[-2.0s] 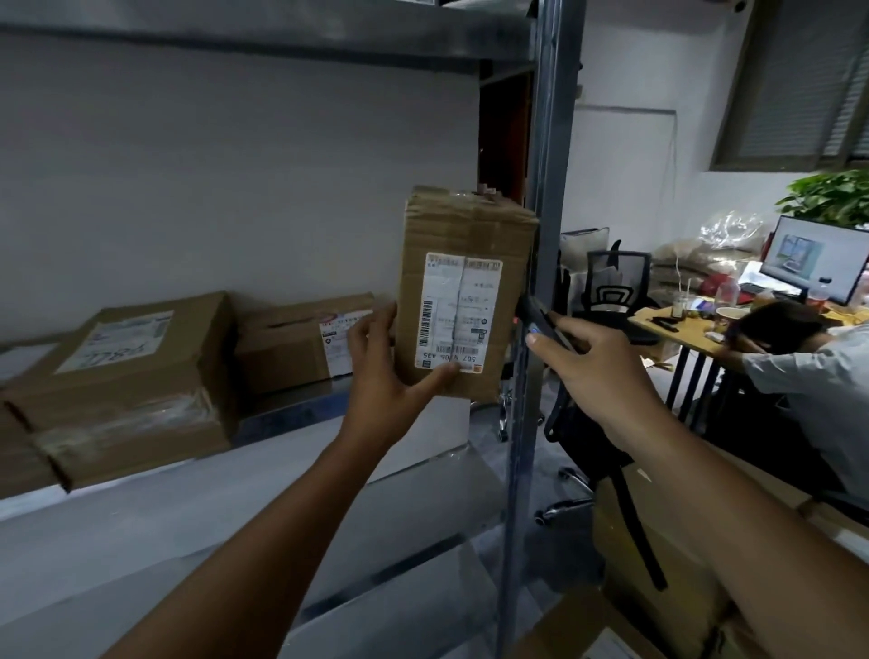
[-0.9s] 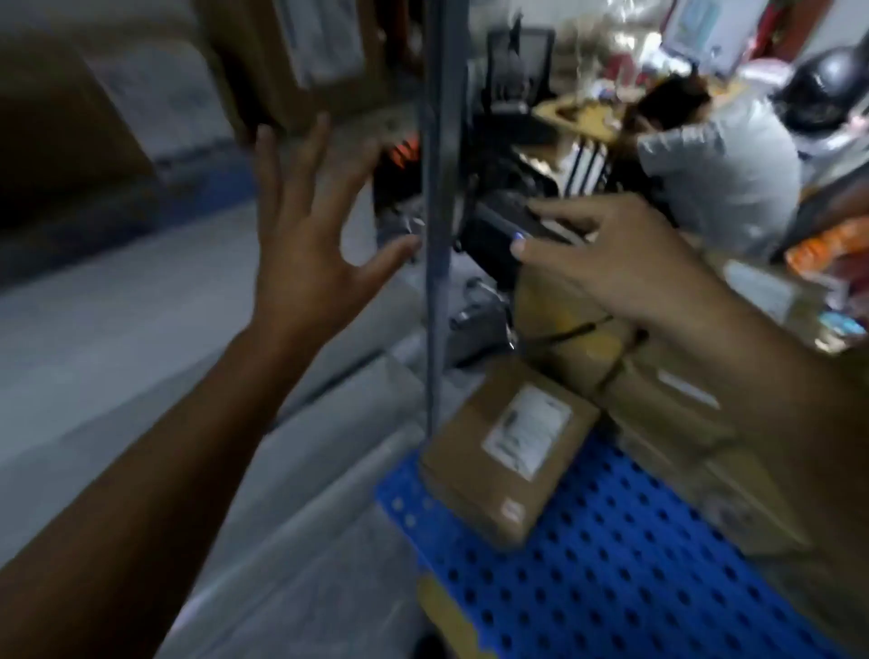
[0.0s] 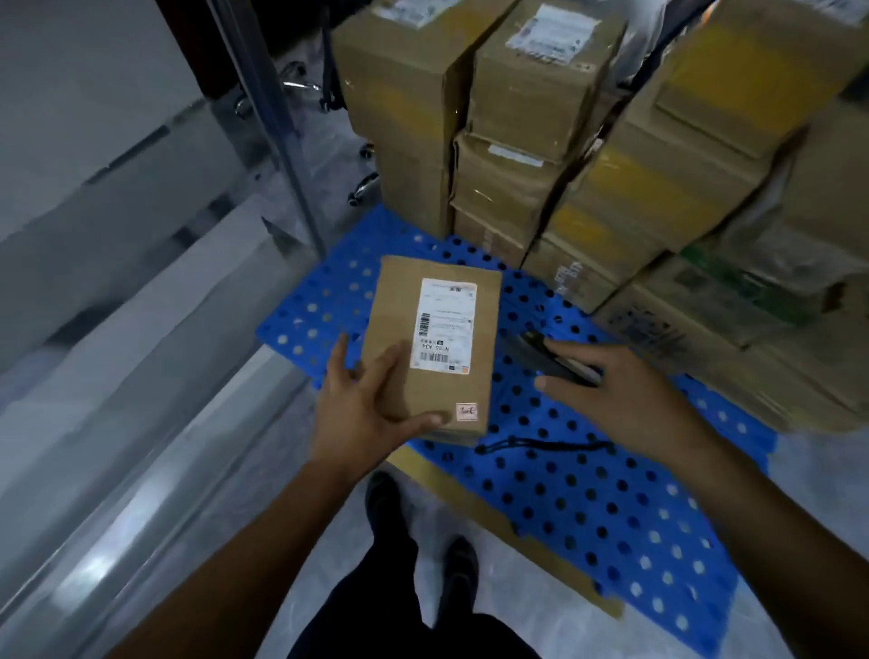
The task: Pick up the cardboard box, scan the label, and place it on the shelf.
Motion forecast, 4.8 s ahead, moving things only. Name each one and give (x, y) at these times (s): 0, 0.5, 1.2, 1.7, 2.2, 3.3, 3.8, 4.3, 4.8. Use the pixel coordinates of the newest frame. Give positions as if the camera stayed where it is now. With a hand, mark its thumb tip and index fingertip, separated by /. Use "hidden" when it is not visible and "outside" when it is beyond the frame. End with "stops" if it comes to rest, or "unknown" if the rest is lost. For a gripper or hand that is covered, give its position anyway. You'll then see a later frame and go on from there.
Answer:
black handheld barcode scanner: (540, 356) (601, 409) (453, 457) (63, 651) outside hidden hidden outside outside
wide cardboard box with small red-edged sticker: (432, 347) (467, 397) (332, 502) outside hidden hidden hidden hidden hidden
left hand: (442, 423)/(395, 345) (438, 472)/(414, 388) (343, 561)/(288, 493) outside unknown
right hand: (535, 382)/(540, 336) (605, 436)/(579, 380) (450, 486)/(464, 433) outside/(69, 617) outside unknown

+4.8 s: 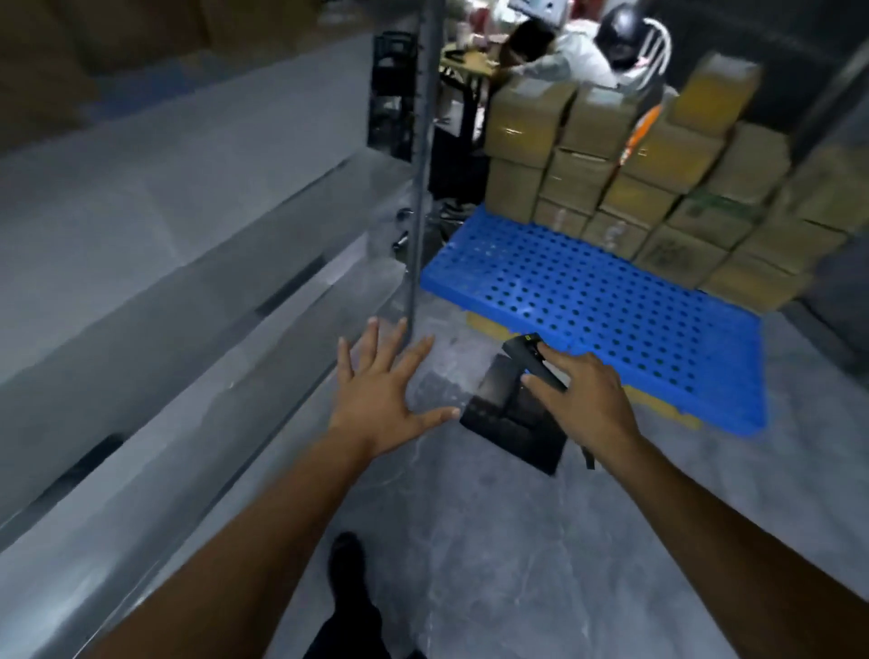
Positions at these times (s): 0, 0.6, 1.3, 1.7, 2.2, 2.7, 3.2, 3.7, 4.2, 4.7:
black handheld barcode scanner: (532, 360) (734, 291) outside outside (796, 383) (780, 398) (755, 365) (740, 346) (729, 347) (705, 318)
narrow cardboard box with cream label: (828, 187) (828, 187) (828, 187) (850, 189) (728, 333) (711, 347) (674, 315) (667, 320) (652, 311) (631, 304)
left hand: (456, 412)/(430, 335) (649, 279)/(648, 236) outside/(865, 148) (867, 205)/(860, 165) (739, 362)/(728, 325) (748, 399)/(761, 344) (697, 354)/(705, 314) (674, 344)/(652, 313) (668, 340)/(653, 306) (651, 332)/(634, 296)
right hand: (525, 377)/(542, 343) (720, 300)/(749, 287) outside outside (792, 389)/(803, 377) (777, 402)/(787, 395) (754, 368)/(759, 359) (740, 353)/(740, 337) (725, 350)/(727, 343) (707, 323)/(703, 305)

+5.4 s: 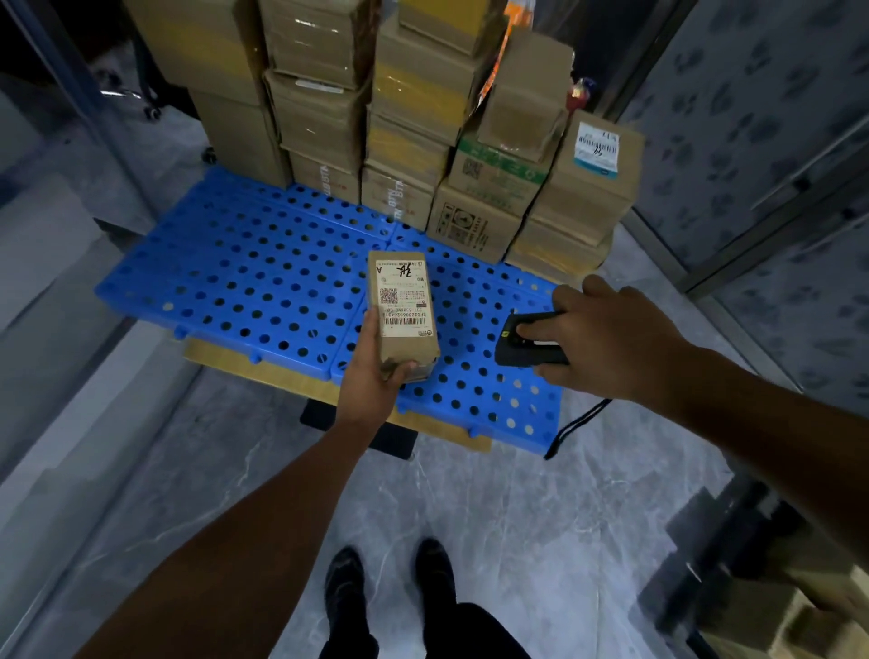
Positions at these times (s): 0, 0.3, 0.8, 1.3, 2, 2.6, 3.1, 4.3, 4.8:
black handheld barcode scanner: (530, 341) (514, 337) (304, 457) outside hidden hidden hidden (402, 469) (546, 175)
narrow cardboard box with cream label: (403, 312) (412, 329) (185, 506) hidden hidden hidden hidden hidden hidden
left hand: (411, 361)/(373, 305) (424, 379)/(380, 330) (255, 568)/(117, 553) unknown
right hand: (533, 365)/(512, 320) (511, 353)/(512, 324) (304, 479)/(291, 434) outside unknown

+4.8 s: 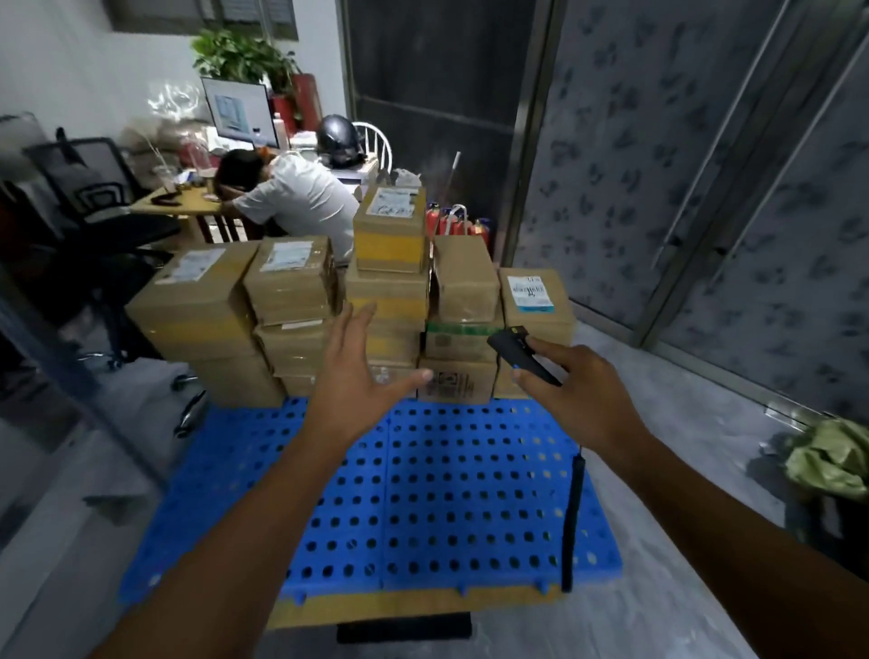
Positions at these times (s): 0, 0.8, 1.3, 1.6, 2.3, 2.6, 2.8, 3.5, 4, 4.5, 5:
black handheld barcode scanner: (523, 356) (459, 239) (499, 416) (492, 514) (473, 498) (483, 504) (478, 505) outside hidden hidden hidden
small cardboard box with yellow tape: (391, 227) (395, 220) (424, 389) (421, 492) (404, 504) (402, 506) (403, 517) outside hidden hidden hidden
left hand: (430, 369)/(374, 299) (403, 255)/(370, 214) (436, 444)/(388, 397) (438, 553)/(394, 500) (414, 574)/(385, 529) (413, 575)/(389, 523) (417, 582)/(385, 528) outside unknown
right hand: (514, 369)/(528, 335) (453, 245)/(465, 227) (497, 431)/(500, 399) (488, 529)/(491, 498) (473, 519)/(462, 477) (489, 525)/(472, 481) (479, 525)/(472, 492) outside unknown

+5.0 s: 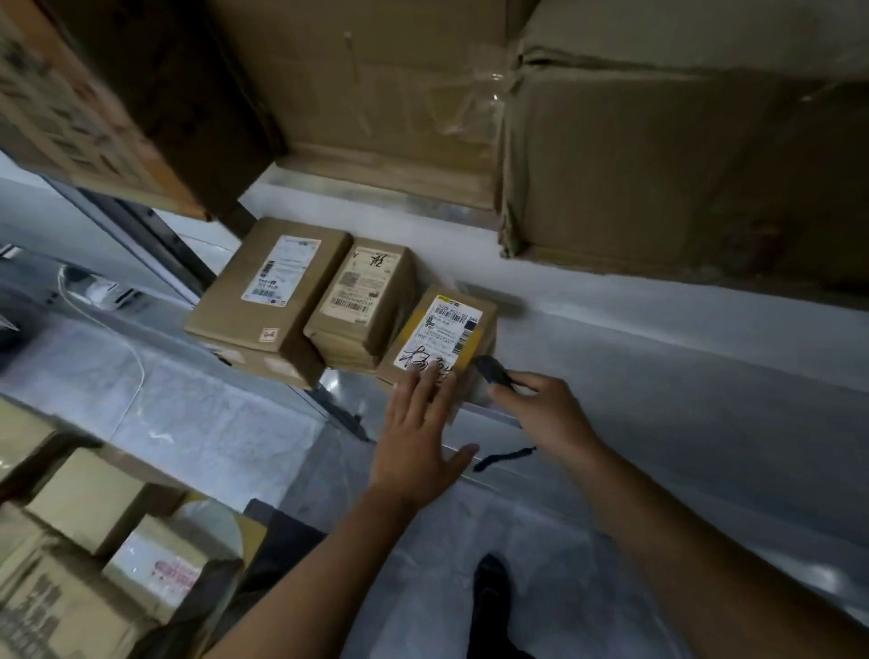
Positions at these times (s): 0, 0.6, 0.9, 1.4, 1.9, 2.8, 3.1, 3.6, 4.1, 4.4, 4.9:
black handheld barcode scanner: (496, 374) (582, 427) outside hidden hidden hidden hidden hidden hidden hidden hidden
small cardboard box with yellow tape: (439, 347) (433, 320) stops
left hand: (476, 443)/(448, 368) (504, 456)/(477, 364) outside/(645, 531) unknown
right hand: (492, 386)/(493, 376) (569, 437)/(581, 412) outside unknown

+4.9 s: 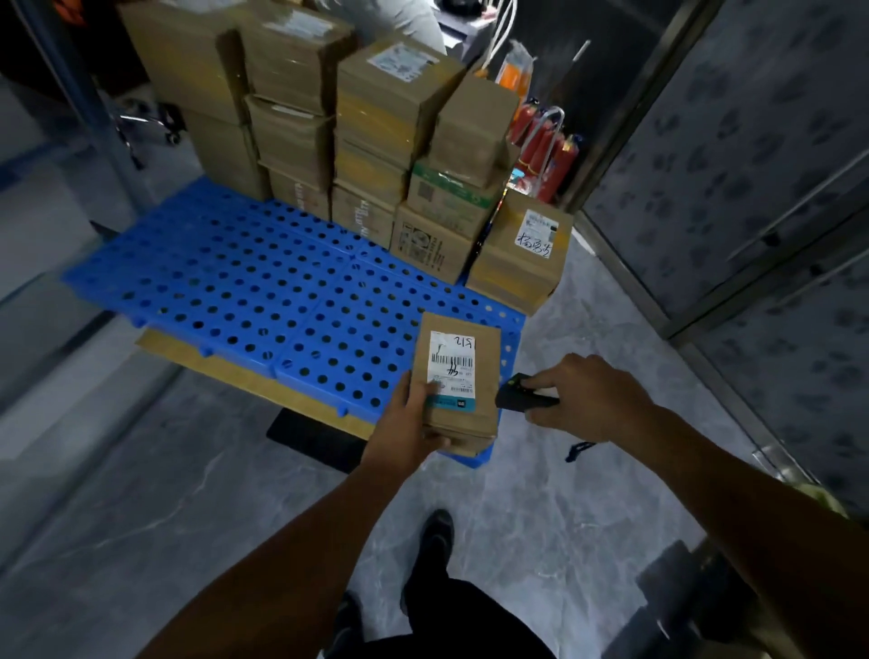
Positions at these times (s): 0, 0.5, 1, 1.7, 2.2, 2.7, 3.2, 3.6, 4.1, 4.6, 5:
black handheld barcode scanner: (524, 395) (515, 369) (346, 354) outside hidden hidden hidden outside (16, 407) (368, 283) (494, 204)
cardboard box with blue-striped label: (456, 379) (432, 363) (255, 377) outside hidden hidden hidden hidden hidden hidden hidden
left hand: (446, 439)/(434, 383) (439, 425)/(409, 375) (304, 438)/(233, 411) unknown
right hand: (524, 411)/(519, 376) (512, 380)/(510, 360) (343, 371)/(333, 344) outside unknown

